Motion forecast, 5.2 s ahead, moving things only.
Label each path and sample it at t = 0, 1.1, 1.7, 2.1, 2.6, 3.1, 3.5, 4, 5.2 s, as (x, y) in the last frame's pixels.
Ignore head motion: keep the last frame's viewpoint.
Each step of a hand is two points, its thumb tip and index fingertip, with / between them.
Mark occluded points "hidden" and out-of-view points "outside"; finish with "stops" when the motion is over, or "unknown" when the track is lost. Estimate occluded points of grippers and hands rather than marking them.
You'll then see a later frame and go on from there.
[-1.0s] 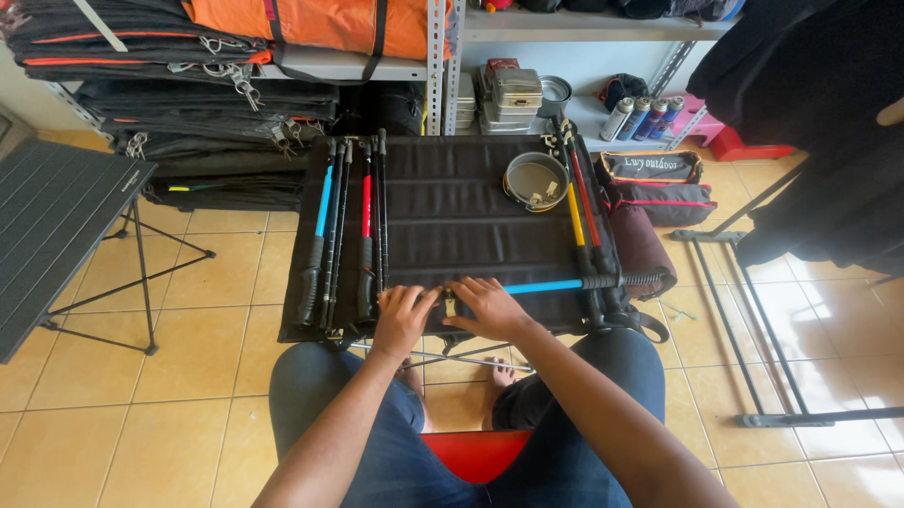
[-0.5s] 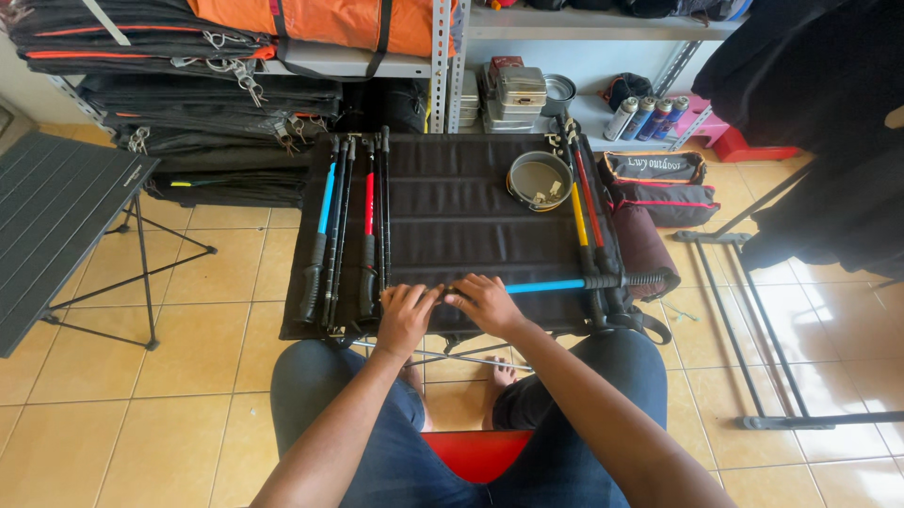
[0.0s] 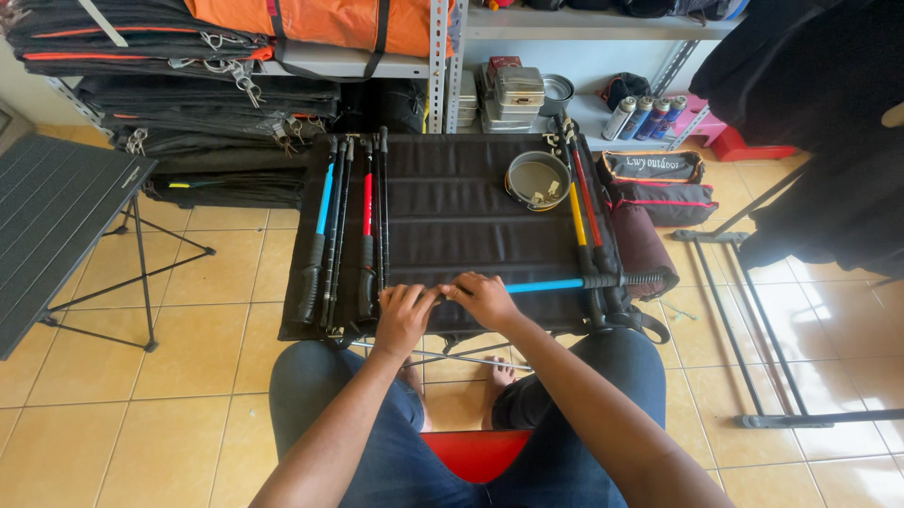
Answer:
left hand: (438, 301)/(441, 291) (425, 305)/(418, 290) stops
right hand: (441, 289)/(449, 289) (434, 301)/(430, 281) (418, 288)/(427, 287) (419, 286)/(423, 287) (421, 287)/(423, 286) (425, 289)/(419, 285) (429, 281)/(424, 290) (423, 288)/(421, 293) (423, 287)/(425, 288)

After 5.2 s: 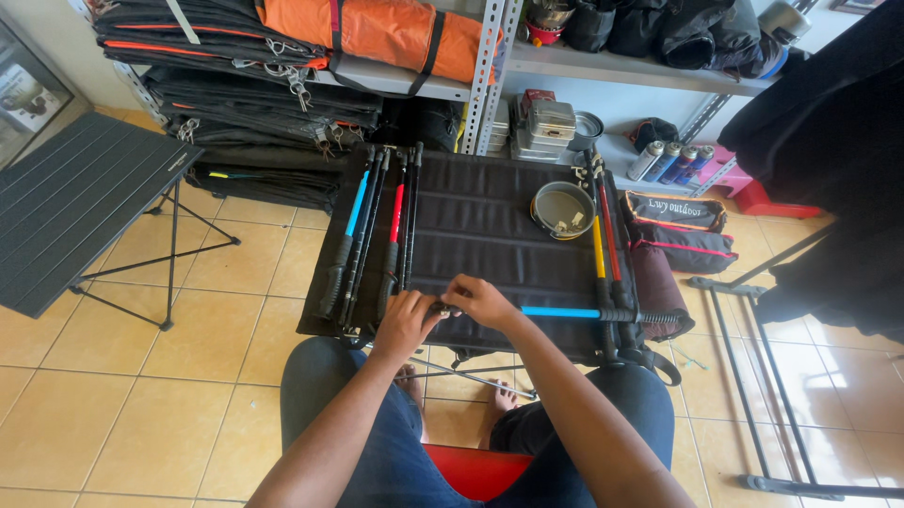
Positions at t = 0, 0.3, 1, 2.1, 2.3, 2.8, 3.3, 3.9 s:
left hand: (444, 315)/(435, 303) (445, 314)/(435, 302) (443, 315)/(435, 301) (443, 316)/(436, 301) (444, 319)/(436, 302) (438, 319)/(437, 299) (453, 332)/(438, 301) (454, 321)/(439, 304)

